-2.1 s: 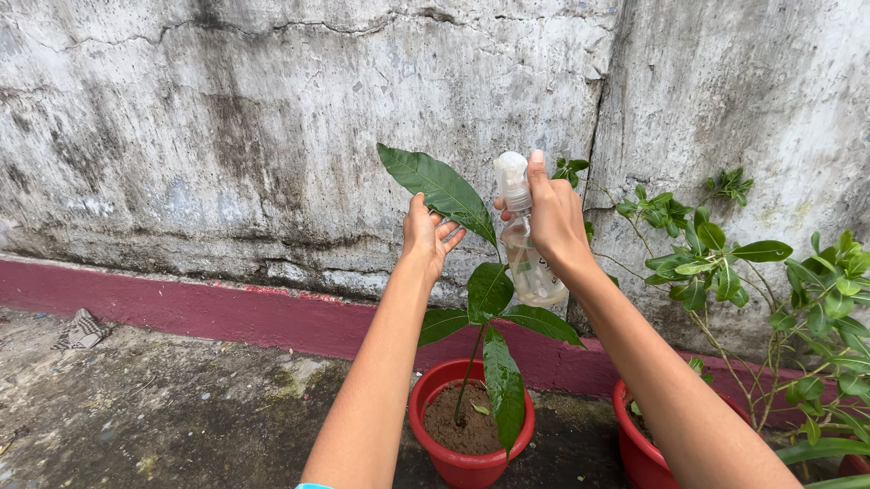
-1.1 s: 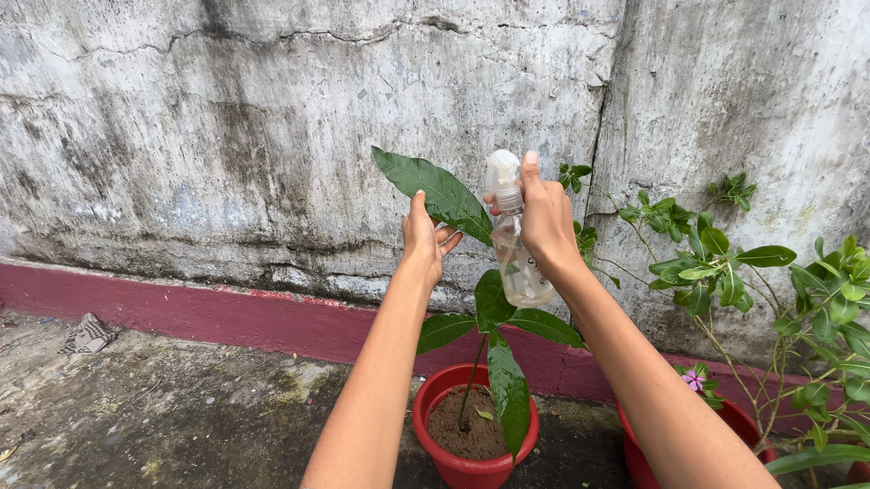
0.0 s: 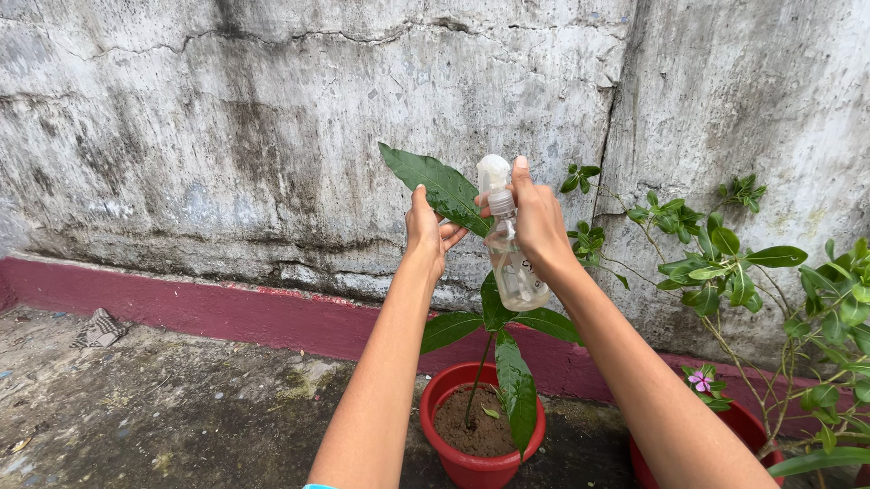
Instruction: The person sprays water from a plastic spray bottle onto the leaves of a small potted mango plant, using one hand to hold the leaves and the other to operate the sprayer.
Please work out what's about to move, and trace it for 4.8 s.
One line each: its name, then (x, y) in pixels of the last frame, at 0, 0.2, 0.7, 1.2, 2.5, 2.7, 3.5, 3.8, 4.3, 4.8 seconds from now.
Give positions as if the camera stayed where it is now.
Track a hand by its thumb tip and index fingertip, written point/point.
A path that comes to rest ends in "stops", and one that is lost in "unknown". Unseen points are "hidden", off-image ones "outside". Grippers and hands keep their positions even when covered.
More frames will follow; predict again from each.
clear plastic spray bottle: (511, 244) (510, 245) (506, 251) (503, 246) (492, 234) (496, 234) (507, 229) (502, 228) stops
left hand: (419, 187)/(448, 195) (417, 188)/(447, 195) (411, 187)/(441, 193) (414, 189)/(440, 191) (420, 187)/(443, 189) (425, 188)/(445, 191) (436, 183)/(451, 188) (433, 181)/(449, 188) (439, 182)/(451, 193) (445, 180)/(451, 182)
right hand: (523, 156)/(482, 203) (520, 162)/(486, 210) (503, 167)/(477, 216) (503, 170)/(474, 211) (504, 152)/(469, 197) (509, 152)/(473, 197) (522, 145)/(482, 186) (517, 146)/(474, 184) (508, 145)/(469, 188) (498, 145)/(471, 196)

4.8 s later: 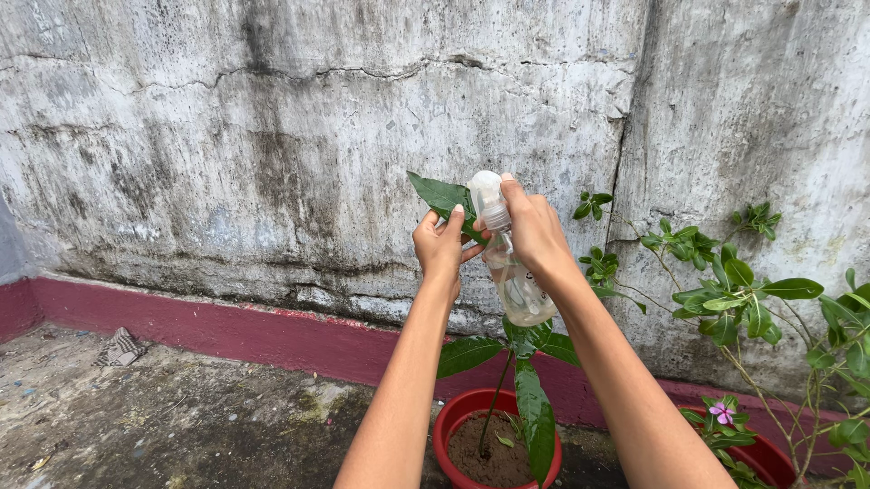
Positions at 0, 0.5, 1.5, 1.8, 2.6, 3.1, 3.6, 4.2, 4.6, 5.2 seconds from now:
clear plastic spray bottle: (510, 258) (508, 256) (505, 255) (506, 253) (507, 253) (505, 251) (506, 248) (519, 252) (526, 251) (541, 258)
right hand: (511, 176)/(484, 223) (507, 175)/(483, 222) (508, 172)/(477, 214) (511, 172)/(483, 219) (515, 168)/(483, 214) (518, 169)/(483, 208) (524, 164)/(481, 204) (529, 170)/(494, 215) (539, 169)/(504, 215) (543, 179)/(512, 218)

